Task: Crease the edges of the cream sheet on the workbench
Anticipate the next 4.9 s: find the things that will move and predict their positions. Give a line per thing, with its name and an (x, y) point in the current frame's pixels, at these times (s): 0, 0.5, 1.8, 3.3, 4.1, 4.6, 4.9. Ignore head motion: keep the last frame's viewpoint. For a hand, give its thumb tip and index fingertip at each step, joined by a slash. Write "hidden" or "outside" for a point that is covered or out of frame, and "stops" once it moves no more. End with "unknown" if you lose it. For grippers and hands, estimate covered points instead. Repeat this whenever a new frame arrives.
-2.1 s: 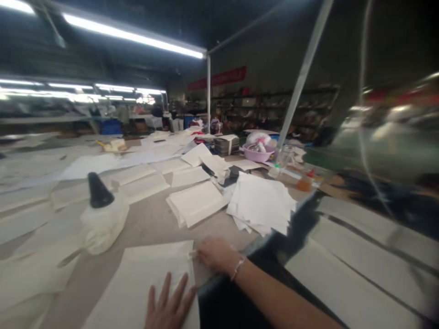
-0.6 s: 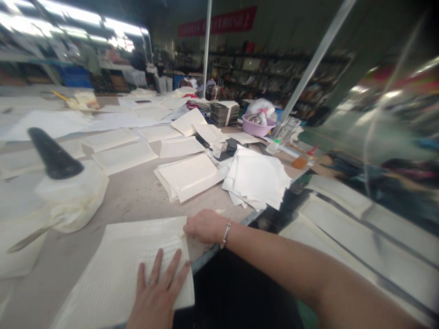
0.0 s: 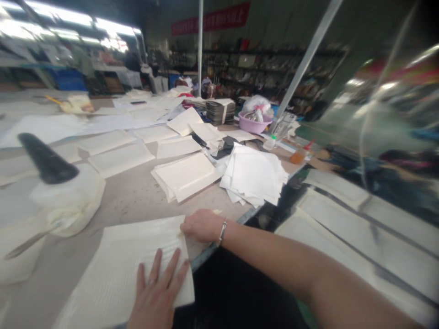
flat ivory creasing tool: (202, 220) (202, 222) (209, 246) (216, 240) (220, 245) (206, 220) (197, 212)
left hand: (157, 306)/(187, 263) (155, 306)/(187, 263) (154, 302)/(188, 268) (180, 276)/(197, 262) (182, 276)/(192, 266) (180, 263)/(194, 249) (181, 262)/(192, 253)
right hand: (189, 231)/(188, 233) (190, 232)/(190, 234) (199, 257)/(196, 257) (208, 250)/(205, 251) (209, 258)/(207, 258) (195, 222)/(198, 223) (187, 216)/(187, 219)

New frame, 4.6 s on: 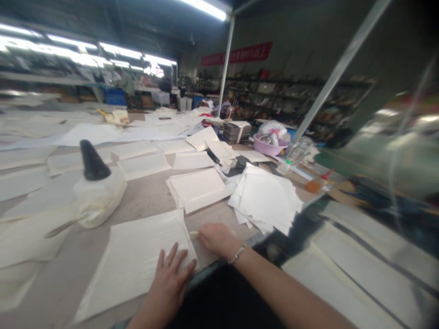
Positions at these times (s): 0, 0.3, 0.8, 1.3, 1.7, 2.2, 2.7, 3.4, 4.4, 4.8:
flat ivory creasing tool: (211, 235) (204, 225) (219, 255) (217, 248) (206, 225) (216, 246) (222, 258) (204, 223) (220, 255) (215, 243)
left hand: (181, 274)/(196, 262) (182, 273)/(194, 266) (183, 273)/(194, 268) (184, 273)/(193, 270) (182, 274)/(193, 269) (183, 272)/(194, 269) (184, 272)/(194, 270) (184, 275)/(194, 270) (185, 274)/(193, 270) (185, 265)/(190, 262)
right hand: (201, 234)/(203, 236) (194, 227)/(194, 229) (210, 260)/(208, 262) (206, 254)/(205, 255) (196, 230)/(195, 232) (204, 251)/(203, 253) (210, 264)/(208, 265) (193, 226)/(192, 228) (210, 265)/(207, 265) (206, 249)/(209, 252)

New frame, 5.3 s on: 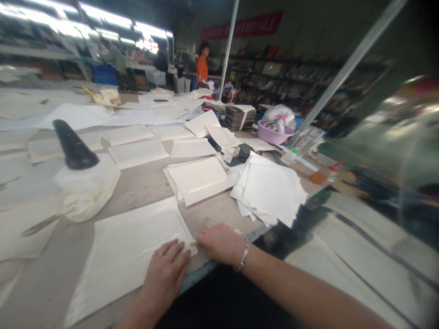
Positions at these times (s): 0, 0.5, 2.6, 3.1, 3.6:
cream sheet with folded edges: (130, 248) (130, 248) (106, 243) (121, 255) (132, 263)
flat ivory creasing tool: (215, 238) (221, 249) (226, 207) stops
left hand: (184, 260)/(190, 253) (183, 261)/(191, 255) (70, 216)/(64, 227) unknown
right hand: (204, 244)/(204, 246) (208, 251)/(206, 253) (216, 201)/(214, 191) (189, 243)/(183, 225) outside/(107, 322)

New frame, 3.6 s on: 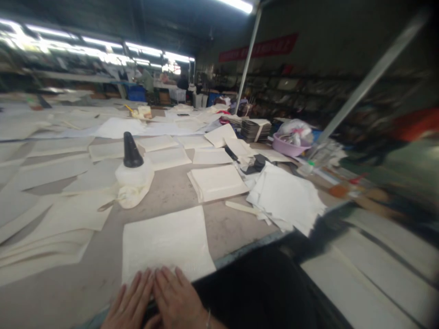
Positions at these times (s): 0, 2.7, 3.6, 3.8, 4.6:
flat ivory creasing tool: (242, 207) (239, 207) (211, 232) (216, 235) (215, 205)
right hand: (154, 316)/(153, 281) (235, 209)/(234, 199) (219, 221)/(214, 212) (216, 213)/(209, 209) (208, 208)/(205, 204)

